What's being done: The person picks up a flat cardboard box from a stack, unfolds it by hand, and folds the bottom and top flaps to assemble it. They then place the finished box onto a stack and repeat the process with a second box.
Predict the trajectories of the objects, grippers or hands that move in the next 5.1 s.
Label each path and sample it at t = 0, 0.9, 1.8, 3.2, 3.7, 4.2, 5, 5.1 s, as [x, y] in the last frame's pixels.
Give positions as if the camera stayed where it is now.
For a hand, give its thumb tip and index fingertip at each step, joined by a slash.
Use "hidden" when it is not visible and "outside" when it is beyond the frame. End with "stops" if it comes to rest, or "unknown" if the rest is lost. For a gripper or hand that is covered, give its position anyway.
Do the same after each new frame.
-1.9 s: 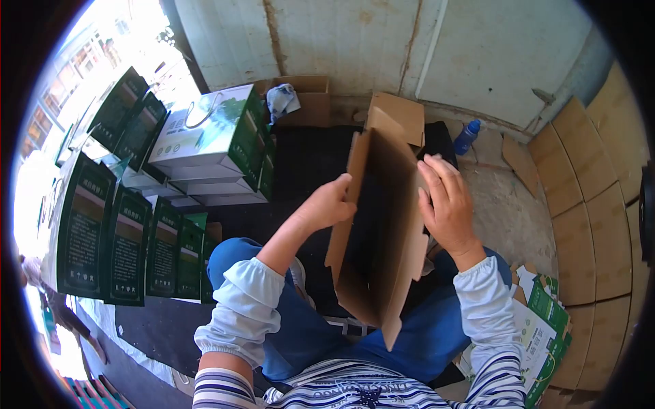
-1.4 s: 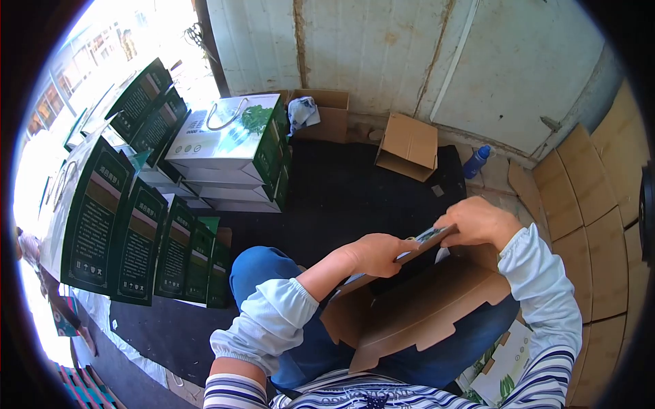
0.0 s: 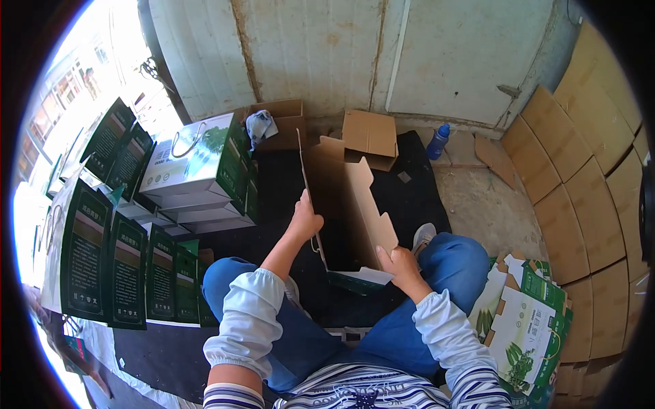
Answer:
green and white cardboard gift box: [348, 217] [347, 218] [358, 226] [361, 219] [363, 223] [333, 221] stops
left hand: [316, 215]/[316, 189] [334, 237]/[320, 206] [340, 237]/[326, 204] [355, 262]/[338, 235] [384, 281]/[375, 256] [313, 262]/[298, 244] [333, 268]/[319, 249] [333, 268]/[319, 249]
right hand: [378, 249]/[383, 255] [374, 238]/[379, 238] [372, 288]/[369, 281] [371, 175]/[358, 174] [379, 175]/[373, 176] [381, 183]/[386, 191] [367, 233]/[356, 213] [365, 232]/[357, 211]

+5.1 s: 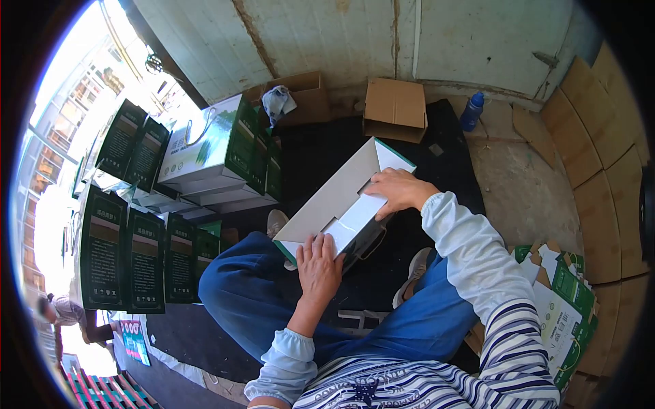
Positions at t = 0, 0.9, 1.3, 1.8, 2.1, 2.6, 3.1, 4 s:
green and white cardboard gift box: [346, 204] [362, 225] [362, 193] [353, 208] [366, 230] stops
left hand: [342, 256]/[327, 235] [297, 247]/[314, 248] [300, 242]/[301, 227] [284, 241]/[299, 246] [308, 249]/[305, 246] [299, 229]/[285, 223] [288, 226]/[288, 226] [300, 236]/[293, 237]
right hand: [379, 217]/[372, 193] [408, 144]/[412, 168] [441, 124]/[428, 151] [427, 183]/[420, 188] [423, 170]/[417, 176] [412, 187]/[417, 183] [404, 178]/[417, 184] [403, 173]/[413, 182]

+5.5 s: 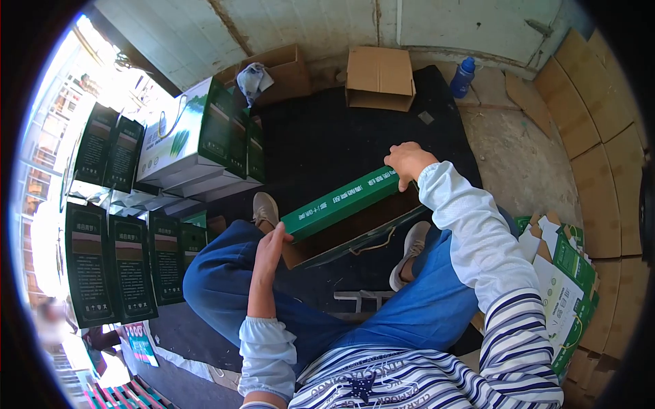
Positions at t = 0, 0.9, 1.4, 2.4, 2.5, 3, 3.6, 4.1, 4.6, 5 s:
green and white cardboard gift box: [350, 217] [350, 213] [349, 213] [355, 212] [352, 214] [362, 211] [363, 212] [360, 209] [343, 147] [203, 93]
left hand: [283, 227]/[290, 238] [295, 228]/[297, 245] [292, 245]/[297, 237] [320, 244]/[294, 206] [319, 242]/[293, 206] [316, 237]/[294, 205] [312, 238]/[292, 206] [313, 268]/[313, 251] [270, 204]/[250, 179] [123, 105]/[116, 94]
right hand: [405, 190]/[395, 168] [395, 182]/[389, 168] [396, 181]/[386, 166] [391, 183]/[386, 166] [389, 188]/[386, 167] [413, 202]/[422, 179] [421, 194]/[429, 187] [423, 218]/[422, 204] [418, 139]/[417, 133] [284, 73]/[289, 74]

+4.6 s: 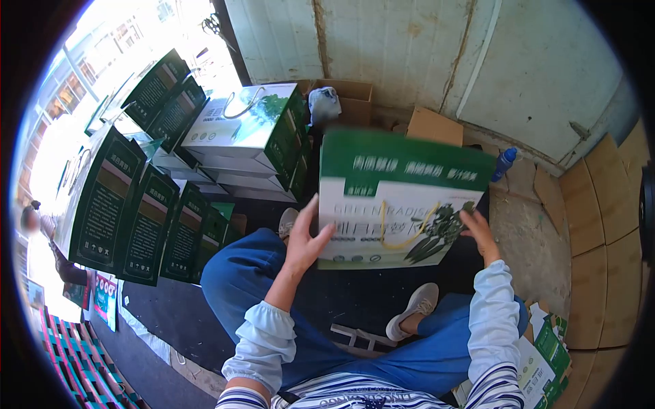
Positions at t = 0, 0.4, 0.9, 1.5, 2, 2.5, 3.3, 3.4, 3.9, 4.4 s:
green and white cardboard gift box: [401, 199] [310, 102] [252, 107] [225, 98] stops
left hand: [332, 227]/[318, 197] [227, 67]/[221, 51] [281, 129]/[252, 98] [236, 117]/[218, 96] [239, 241]/[237, 226] [229, 247]/[230, 237] [226, 251]/[230, 238] [225, 251]/[229, 239] [222, 249]/[223, 241] [233, 248]/[231, 235]
right hand: [464, 212]/[461, 207] [392, 121]/[387, 120] [296, 109]/[304, 105] [389, 217]/[388, 200] [393, 236]/[390, 223] [392, 269]/[390, 252] [387, 256]/[382, 245] [388, 256]/[384, 246] [405, 248]/[398, 240] [401, 263]/[397, 247]

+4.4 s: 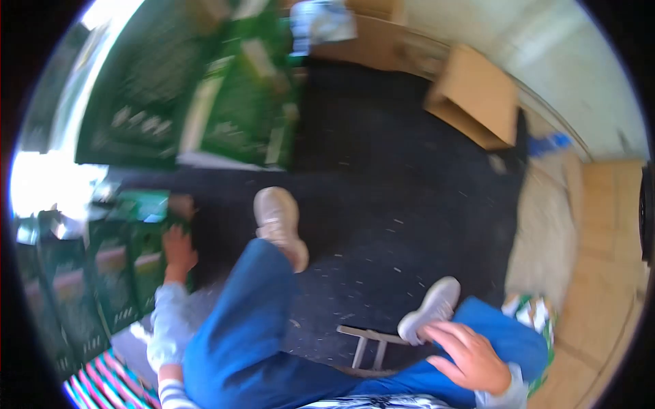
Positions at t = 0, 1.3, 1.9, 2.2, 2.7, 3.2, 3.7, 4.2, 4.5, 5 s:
green and white cardboard gift box: hidden [512, 405] [513, 406] outside hidden hidden hidden outside outside outside
left hand: [194, 252]/[188, 234] [302, 392]/[275, 379] [298, 398]/[271, 387] [305, 401]/[282, 387] [419, 363]/[418, 336] [372, 360]/[275, 277] outside/[411, 391] [408, 351]/[391, 342] [406, 353]/[407, 329] [368, 339]/[376, 296]
right hand: [432, 360]/[431, 330] [462, 398]/[482, 396] outside/[485, 405] outside unknown

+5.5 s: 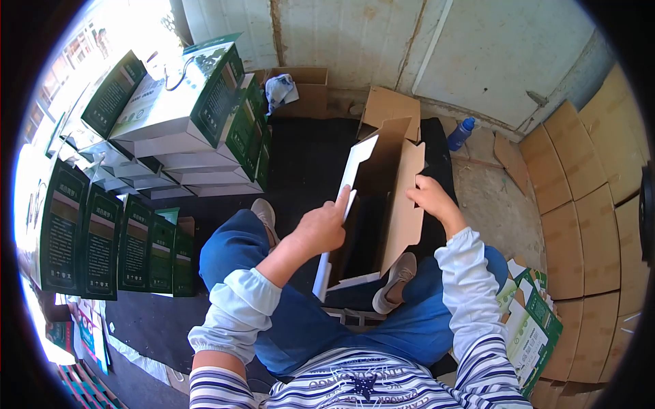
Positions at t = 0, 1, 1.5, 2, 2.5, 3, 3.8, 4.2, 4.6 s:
green and white cardboard gift box: [370, 210] [380, 218] [380, 214] [381, 213] [378, 213] [381, 217] [394, 226] [377, 224] [380, 218]
left hand: [336, 228]/[342, 186] [363, 225]/[356, 187] [369, 229]/[355, 195] [380, 258]/[363, 220] [378, 258]/[361, 227] [395, 283]/[397, 257] [407, 292]/[401, 281] [349, 256]/[343, 249] [363, 260]/[357, 237]
right hand: [409, 192]/[412, 193] [395, 294]/[389, 286] [384, 269]/[389, 247] [386, 246]/[389, 225] [384, 146]/[389, 145] [392, 181]/[405, 166] [420, 193]/[431, 183] [431, 202]/[436, 214] [409, 237]/[405, 211]

